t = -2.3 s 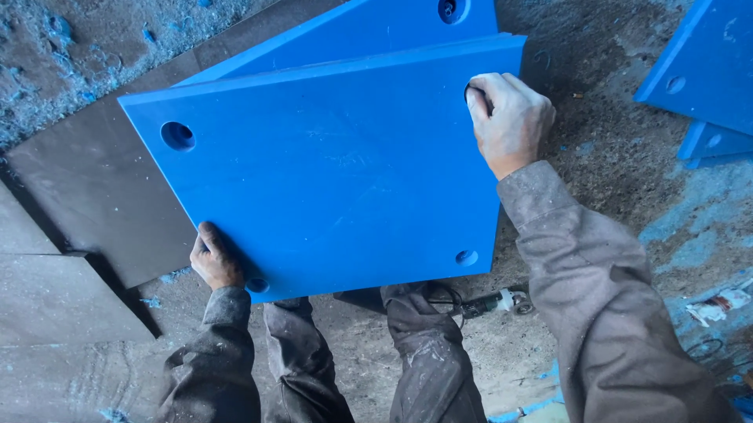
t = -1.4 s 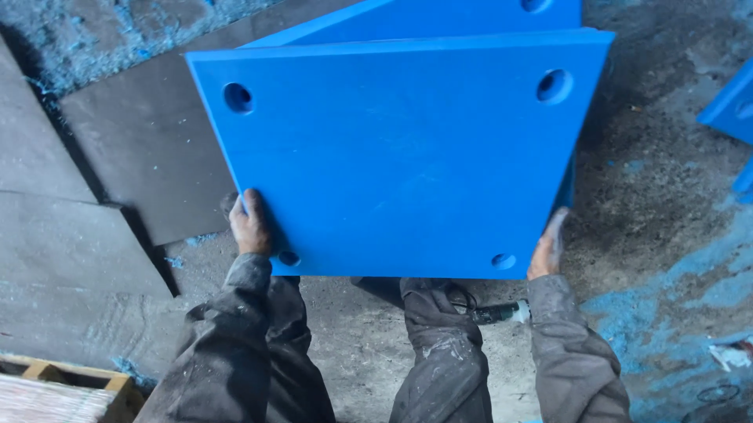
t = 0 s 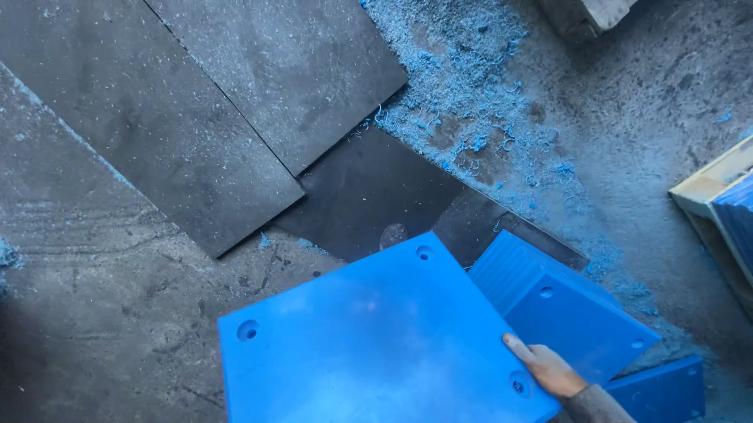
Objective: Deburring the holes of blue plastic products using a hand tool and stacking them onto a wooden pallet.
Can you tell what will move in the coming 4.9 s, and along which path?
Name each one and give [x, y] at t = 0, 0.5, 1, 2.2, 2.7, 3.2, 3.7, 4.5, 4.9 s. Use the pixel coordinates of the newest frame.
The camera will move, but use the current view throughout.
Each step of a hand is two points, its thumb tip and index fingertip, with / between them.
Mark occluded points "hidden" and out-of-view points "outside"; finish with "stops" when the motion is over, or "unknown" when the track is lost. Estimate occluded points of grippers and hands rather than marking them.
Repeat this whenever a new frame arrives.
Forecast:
blue plastic plate with four holes: [382, 347] [418, 290] [332, 165] outside outside outside outside outside outside
right hand: [514, 350]/[510, 365] [585, 306]/[575, 297] [518, 248]/[511, 230] outside outside outside outside outside outside

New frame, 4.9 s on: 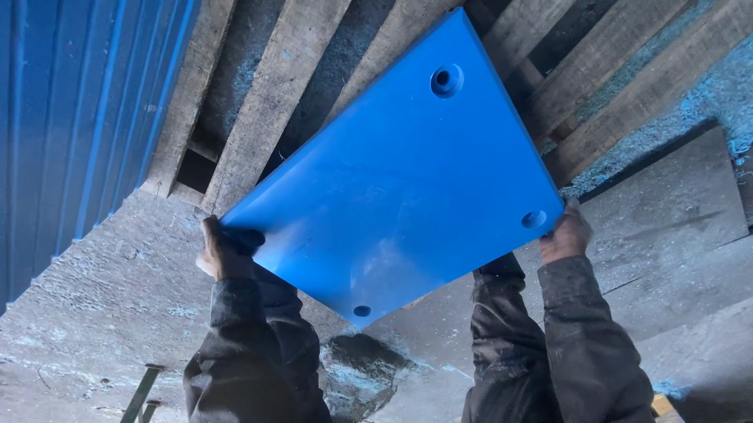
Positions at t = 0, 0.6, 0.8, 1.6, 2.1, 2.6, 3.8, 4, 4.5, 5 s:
blue plastic plate with four holes: [394, 186] [393, 190] [393, 193] [384, 211] [325, 107] [338, 100] [329, 134] [341, 144] [381, 154] [393, 152]
left hand: [209, 217]/[228, 232] [211, 224]/[226, 224] [211, 221]/[235, 222] [188, 251]/[212, 237] [102, 274]/[117, 244] [186, 220]/[213, 208] [296, 232]/[294, 234] [296, 235]/[288, 238] [295, 233]/[279, 234] [307, 236]/[292, 242]
right hand: [573, 197]/[560, 196] [574, 202]/[556, 198] [571, 196]/[555, 194] [575, 194]/[559, 183] [529, 140]/[543, 115] [439, 160]/[440, 155] [549, 155]/[560, 120] [504, 94]/[542, 62] [518, 79]/[530, 41] [531, 67]/[534, 47]

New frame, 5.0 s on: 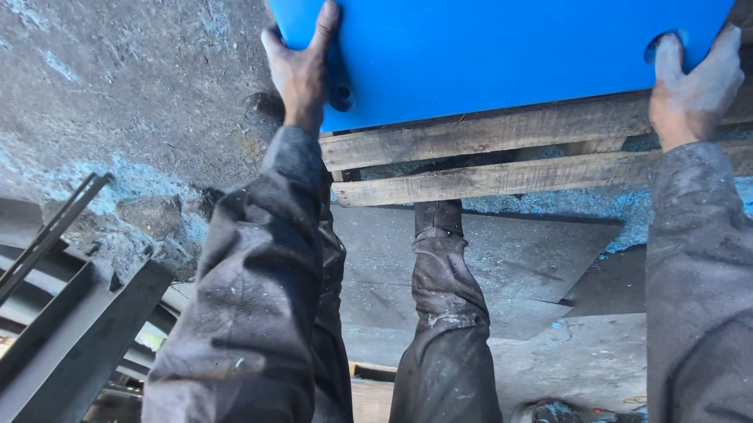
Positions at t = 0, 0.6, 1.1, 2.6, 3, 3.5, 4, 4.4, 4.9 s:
blue plastic plate with four holes: [494, 24] [489, 25] [512, 61] [517, 103] outside outside outside outside outside
left hand: [333, 23]/[285, 22] [307, 19]/[286, 29] [391, 184]/[386, 172] [340, 51]/[343, 42] [240, 15]/[269, 28] [241, 56]/[273, 61] outside outside [317, 16]/outside
right hand: [672, 58]/[694, 40] [646, 74]/[703, 63] [585, 158]/[569, 144] [594, 179]/[605, 164] outside [578, 143]/[583, 146] [557, 157]/[535, 156] [585, 157]/[576, 160] outside

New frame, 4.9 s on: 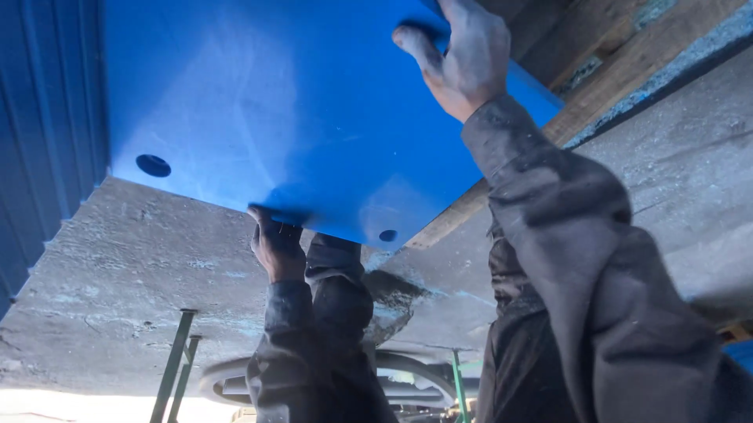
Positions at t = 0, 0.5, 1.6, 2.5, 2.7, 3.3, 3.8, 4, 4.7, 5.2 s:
blue plastic plate with four holes: [306, 118] [296, 113] [284, 110] [269, 108] [272, 114] [274, 114] [292, 116] [308, 119] [318, 127] [313, 126]
left hand: [277, 214]/[263, 197] [250, 208]/[267, 197] [264, 216]/[259, 211] [255, 217]/[258, 205] [259, 216]/[265, 200] [257, 219]/[274, 203] [257, 215]/[272, 203] stops

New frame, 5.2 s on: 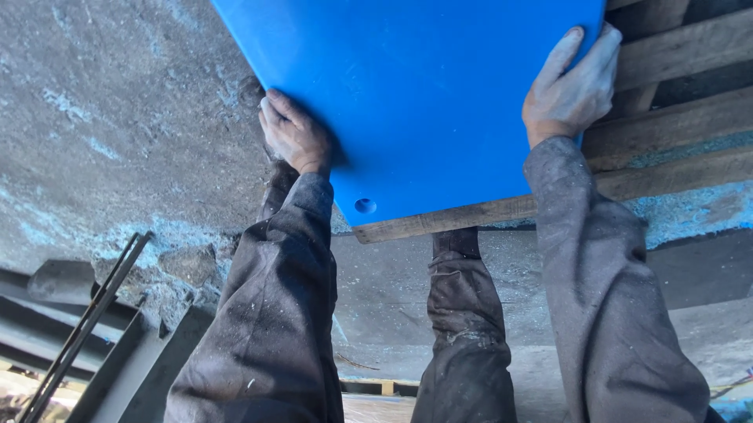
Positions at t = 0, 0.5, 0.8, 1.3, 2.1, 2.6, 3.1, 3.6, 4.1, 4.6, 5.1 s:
blue plastic plate with four holes: [418, 59] [410, 63] [408, 63] [411, 67] [411, 72] [412, 75] [411, 67] [410, 46] [453, 51] [455, 84] [455, 84]
left hand: [271, 92]/[285, 100] [272, 92]/[282, 91] [274, 93]/[284, 92] [272, 93]/[284, 91] [273, 95]/[281, 89] [275, 95]/[275, 86] [275, 93]/[276, 86] [279, 101]/[269, 88] [376, 136]/[338, 108] [550, 261]/[544, 222] [442, 328]/[434, 314]
right hand: [573, 42]/[604, 18] [576, 41]/[612, 19] [575, 40]/[615, 20] [572, 45]/[619, 19] [571, 47]/[618, 21] [569, 46]/[611, 26] [573, 46]/[619, 21] [596, 44]/[622, 28] [569, 139]/[627, 112] [560, 360]/[562, 348] [534, 393]/[531, 379]

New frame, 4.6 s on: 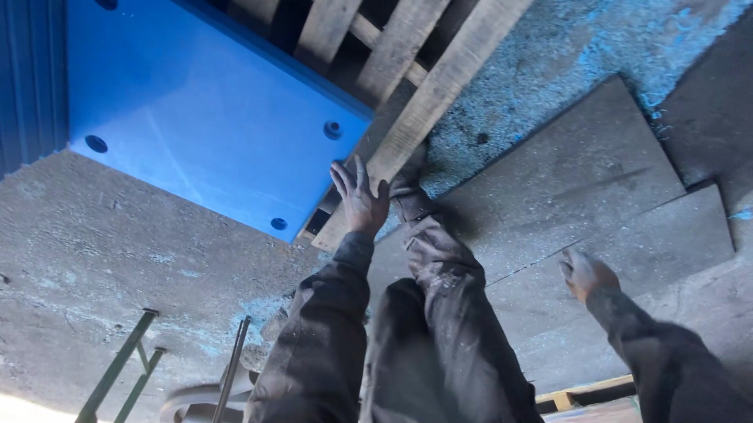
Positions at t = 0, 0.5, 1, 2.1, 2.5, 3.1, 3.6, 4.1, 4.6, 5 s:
left hand: [385, 183]/[353, 159] [386, 284]/[382, 277] [473, 297]/[462, 286] outside outside outside outside [648, 12]/[605, 65] [397, 101]/[388, 132] [385, 90]/[403, 87]
right hand: [558, 268]/[562, 254] [568, 317]/[567, 305] [651, 330]/[641, 318] outside outside outside outside outside outside outside

